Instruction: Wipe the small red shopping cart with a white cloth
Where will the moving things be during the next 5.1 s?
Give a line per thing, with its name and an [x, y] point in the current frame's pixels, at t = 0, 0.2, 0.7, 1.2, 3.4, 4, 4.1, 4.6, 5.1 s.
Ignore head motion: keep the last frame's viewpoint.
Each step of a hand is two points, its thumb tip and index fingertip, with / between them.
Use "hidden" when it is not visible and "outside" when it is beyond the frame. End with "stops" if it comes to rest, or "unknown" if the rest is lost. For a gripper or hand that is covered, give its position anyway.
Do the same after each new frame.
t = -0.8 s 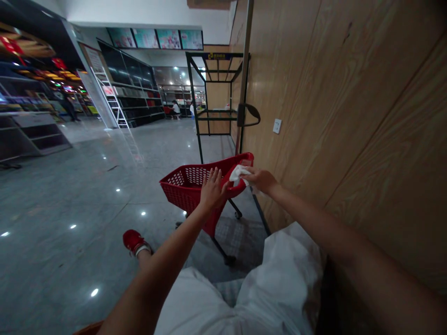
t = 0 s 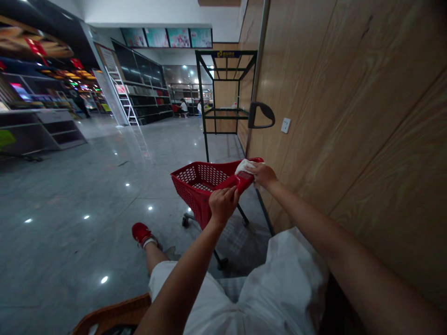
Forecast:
small red shopping cart: [210, 186] [210, 189] [215, 190] [205, 190] [203, 193] stops
white cloth: [245, 168] [237, 174] [250, 173] [240, 179] [201, 201] [224, 205] [224, 204] [232, 204] [234, 207]
left hand: [236, 191]/[236, 189] [230, 195]/[230, 194] [204, 189]/[207, 193] [230, 183]/[229, 179] [195, 205]/[189, 192] [190, 207]/[188, 195] [193, 205]/[190, 194] [194, 207]/[192, 193] [215, 205]/[212, 197]
right hand: [252, 174]/[241, 171] [245, 178]/[234, 177] [257, 179]/[244, 174] [249, 184]/[237, 181] [193, 189]/[189, 188] [218, 195]/[218, 192] [215, 195]/[213, 191] [226, 196]/[223, 192] [229, 201]/[225, 196]

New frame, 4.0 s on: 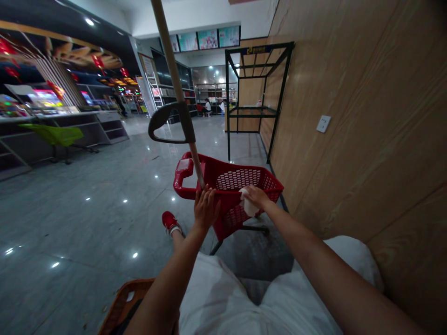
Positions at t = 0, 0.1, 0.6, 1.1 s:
white cloth: [249, 203] [249, 203] [258, 203] [260, 207]
left hand: [218, 201]/[216, 190] [222, 200]/[219, 188] [222, 201]/[220, 188] [242, 202]/[238, 193]
right hand: [244, 193]/[244, 190] [241, 192]/[239, 188] [252, 194]/[249, 190] [254, 200]/[250, 195]

